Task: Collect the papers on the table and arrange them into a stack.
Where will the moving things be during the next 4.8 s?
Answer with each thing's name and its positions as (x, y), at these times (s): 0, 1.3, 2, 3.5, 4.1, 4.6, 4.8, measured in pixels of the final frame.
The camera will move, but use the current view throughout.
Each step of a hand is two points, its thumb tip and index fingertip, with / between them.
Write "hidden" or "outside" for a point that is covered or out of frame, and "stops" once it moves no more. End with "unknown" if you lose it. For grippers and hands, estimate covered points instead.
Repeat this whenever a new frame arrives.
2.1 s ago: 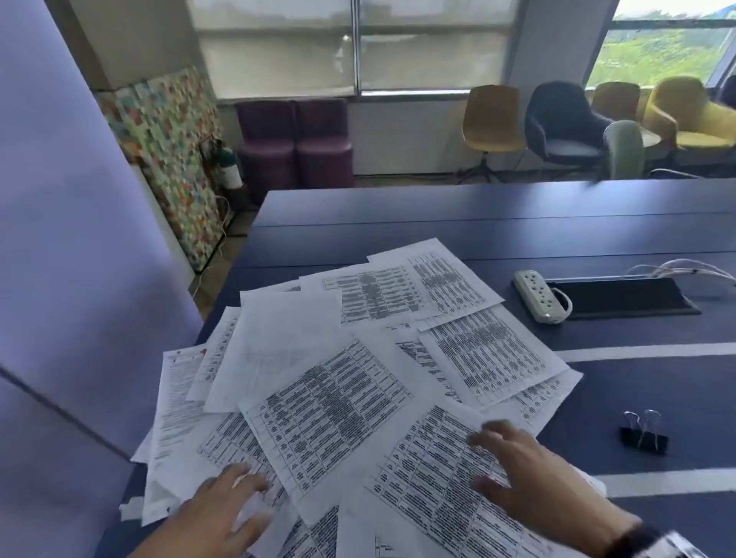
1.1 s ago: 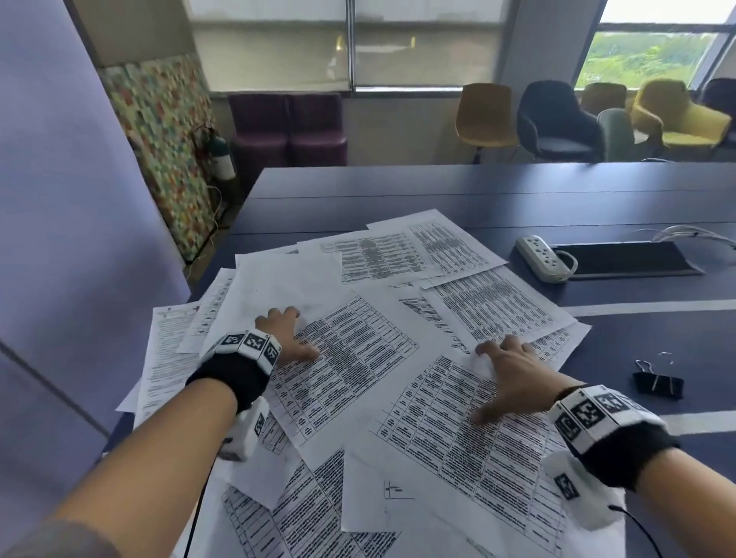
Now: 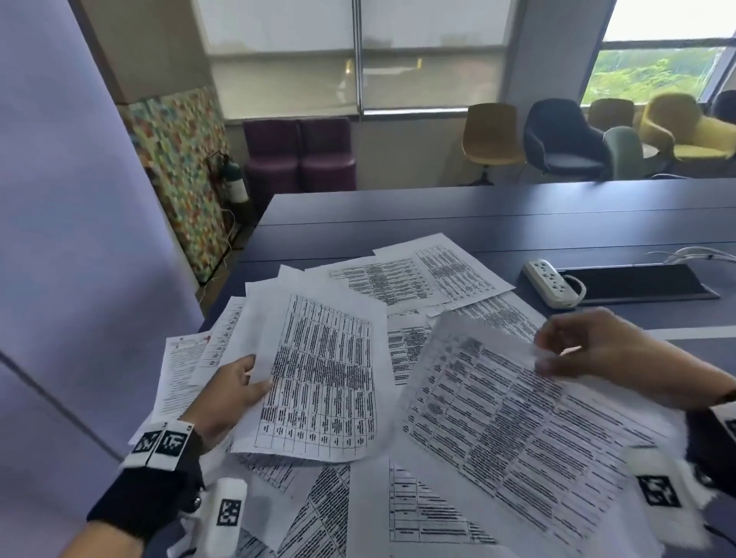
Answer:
bunch of printed sheets: (320, 374) (351, 423) (401, 373) (321, 340) (332, 368) (329, 378) (341, 380)
printed table sheet: (523, 437) (428, 295) (395, 353) hidden hidden hidden hidden
printed table sheet: (500, 314) (500, 314) (500, 314) (501, 357) (500, 363) (526, 369) (545, 363)
left hand: (284, 378)/(264, 357) (325, 405)/(331, 387) (301, 335)/(347, 347) (282, 329)/(281, 337) (292, 350)/(290, 355) (285, 360)/(283, 362) (296, 362)/(295, 361)
right hand: (533, 375)/(535, 360) (493, 277)/(464, 265) (454, 325)/(457, 317) (529, 341)/(550, 330) (536, 348)/(544, 347) (564, 336)/(559, 324) (577, 330)/(582, 300)

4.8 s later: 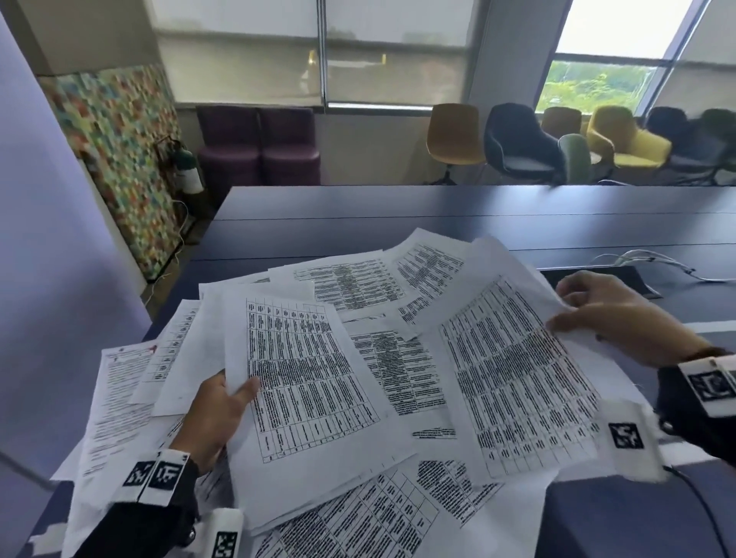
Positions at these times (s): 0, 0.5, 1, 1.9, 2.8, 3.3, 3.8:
bunch of printed sheets: (308, 391) (356, 390) (349, 406) (353, 282) (350, 313) (254, 297) (110, 306)
printed table sheet: (517, 368) (515, 312) (357, 415) (359, 309) hidden hidden hidden
sheet marked ADMIN in red: (201, 351) (201, 351) (201, 351) (201, 351) (201, 351) (215, 348) (223, 347)
left hand: (258, 374)/(257, 372) (300, 348)/(296, 352) (315, 385)/(307, 356) (298, 315)/(304, 303) (289, 310)/(279, 286) (198, 312)/(199, 315) (56, 330)/(60, 324)
right hand: (548, 334)/(552, 304) (551, 311)/(539, 287) (414, 397)/(415, 376) (425, 298)/(421, 269) (419, 307)/(416, 285) (384, 335)/(387, 302) (295, 319)/(322, 326)

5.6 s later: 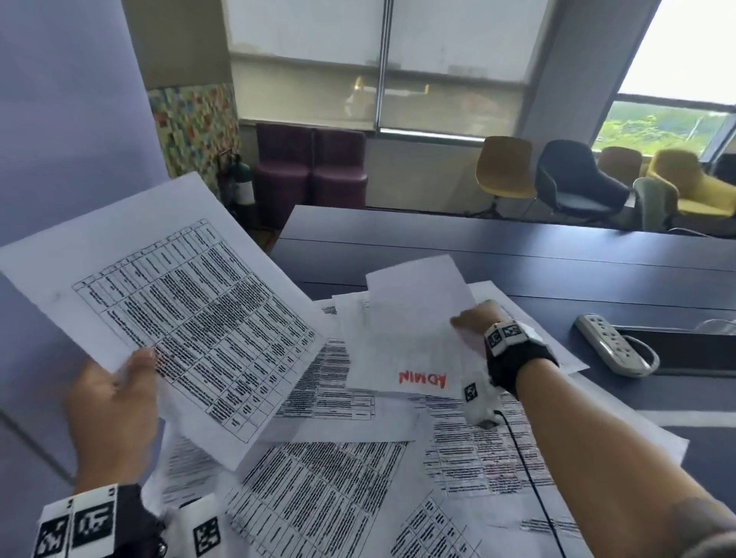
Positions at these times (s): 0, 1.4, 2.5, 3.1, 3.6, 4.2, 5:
bunch of printed sheets: (184, 316) (269, 413) (352, 479) (349, 481) (345, 446) (292, 445) (325, 373)
sheet marked ADMIN in red: (408, 339) (382, 358) (414, 416) (422, 388) (442, 469) (346, 459) (335, 386)
left hand: (152, 331)/(148, 376) (217, 403)/(214, 397) (264, 415)/(277, 419) (287, 450)/(294, 426) (294, 424)/(312, 398) (221, 429)/(254, 395) (271, 403)/(253, 378)
right hand: (452, 323)/(465, 323) (418, 332)/(421, 333) (418, 326)/(425, 339) (467, 306)/(454, 308) (419, 403)/(414, 402) (358, 407)/(329, 417) (401, 376)/(412, 352)

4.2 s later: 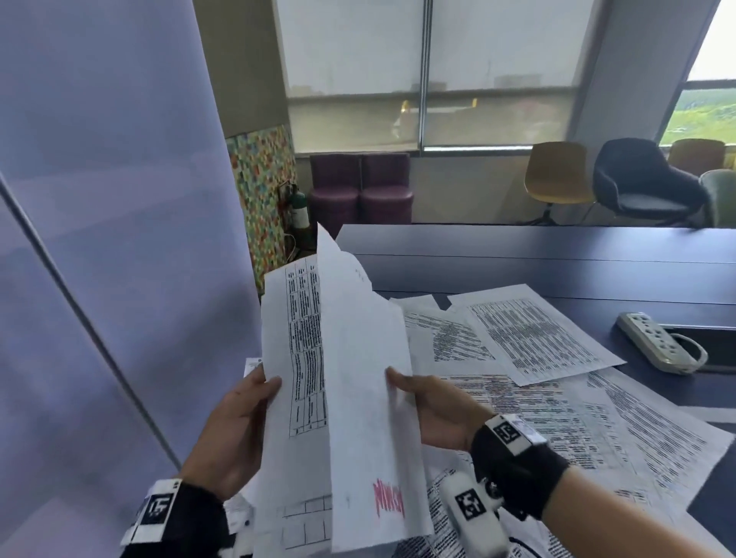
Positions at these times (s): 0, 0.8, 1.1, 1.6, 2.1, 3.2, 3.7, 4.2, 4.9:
bunch of printed sheets: (333, 403) (359, 350) (352, 328) (231, 281) (202, 267) hidden hidden (265, 296) (253, 285)
sheet marked ADMIN in red: (370, 403) (359, 350) (352, 328) (231, 281) (202, 267) hidden hidden (265, 296) (253, 285)
printed table sheet: hidden hidden hidden (352, 369) (345, 369) (430, 314) (522, 338) (519, 315) (413, 391)
printed table sheet: (531, 334) (531, 334) (531, 334) (531, 334) (531, 334) hidden hidden (475, 310) hidden
left hand: (282, 383)/(305, 361) (318, 372)/(304, 350) (308, 356)/(296, 337) (222, 320)/(213, 326) (194, 312)/(186, 312) unknown
right hand: (387, 378)/(363, 386) (423, 354)/(432, 335) (416, 339)/(417, 325) (392, 359)/(410, 327) (352, 361)/(365, 321) (458, 311)/(480, 303) (548, 341)/(573, 336) (553, 312)/(570, 286) (456, 395)/(468, 405)

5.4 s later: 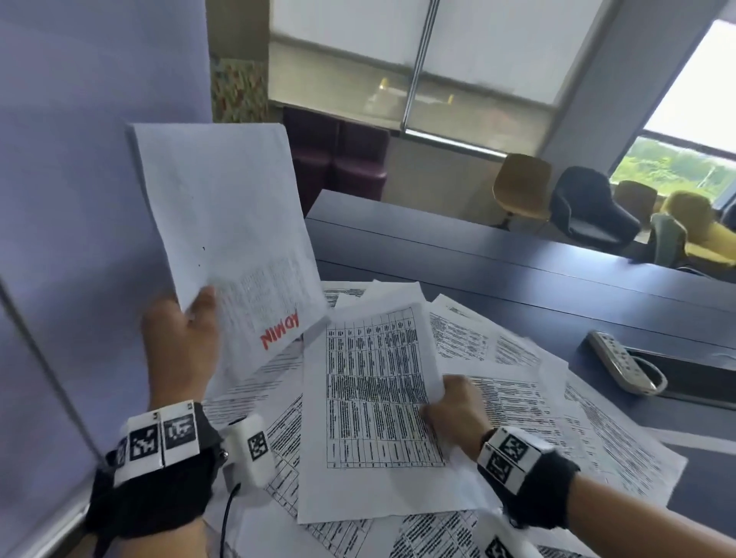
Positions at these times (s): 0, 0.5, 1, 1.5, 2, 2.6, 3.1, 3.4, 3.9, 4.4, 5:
bunch of printed sheets: (230, 242) (228, 255) (436, 416) (447, 439) (413, 392) (457, 404) (512, 369) (569, 267) (526, 330) (514, 356) (417, 274)
sheet marked ADMIN in red: (230, 242) (228, 255) (310, 349) (407, 459) hidden hidden hidden hidden hidden hidden hidden
printed table sheet: (379, 403) (478, 330) (531, 300) (576, 288) (606, 371) (515, 397) (535, 334) (633, 269) (551, 333) (535, 360) hidden
printed table sheet: hidden (414, 418) (495, 456) (520, 446) (457, 395) (470, 401) hidden hidden hidden hidden hidden
left hand: (207, 286)/(207, 290) (200, 287)/(200, 277) (387, 351)/(412, 357) (409, 404)/(411, 378) (371, 352)/(375, 329) (437, 352)/(451, 326) (468, 332)/(454, 322) (451, 325)/(447, 293) (452, 336)/(450, 304) (444, 347)/(431, 314) (381, 285)/(361, 313)
right hand: (427, 411)/(425, 403) (556, 327)/(557, 316) (590, 300)/(591, 286) (614, 309)/(615, 304) (634, 383)/(618, 386) (513, 432)/(475, 422) (567, 368)/(575, 323) (616, 331)/(640, 307) (592, 356)/(600, 345) (571, 373)/(595, 347) (474, 461)/(481, 390)

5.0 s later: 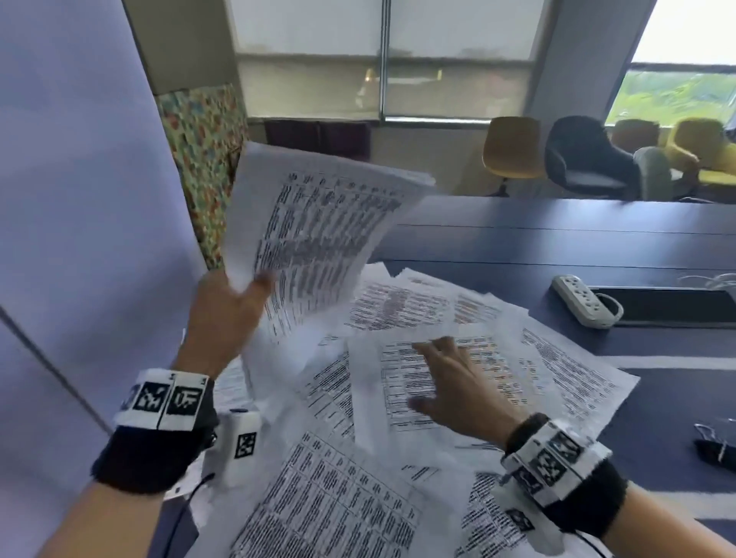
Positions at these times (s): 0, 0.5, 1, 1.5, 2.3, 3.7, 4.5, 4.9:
bunch of printed sheets: (311, 247) (227, 245) (226, 259) (156, 248) (240, 249) (279, 281) (244, 286) (259, 275)
printed table sheet: (328, 500) outside outside (378, 435) (462, 462) (501, 348) (466, 327) (438, 342)
left hand: (278, 262)/(267, 288) (180, 250)/(187, 263) (175, 272)/(177, 298) (147, 249)/(104, 293) (238, 251)/(210, 285) (277, 279)/(268, 276) (242, 281)/(246, 276) (250, 276)/(257, 283)
right hand: (406, 402)/(413, 342) outside/(188, 525) (248, 553)/(212, 531) (382, 376)/(376, 364) (452, 391)/(451, 386) (548, 344)/(569, 335) (469, 289)/(484, 288) (418, 299)/(416, 284)

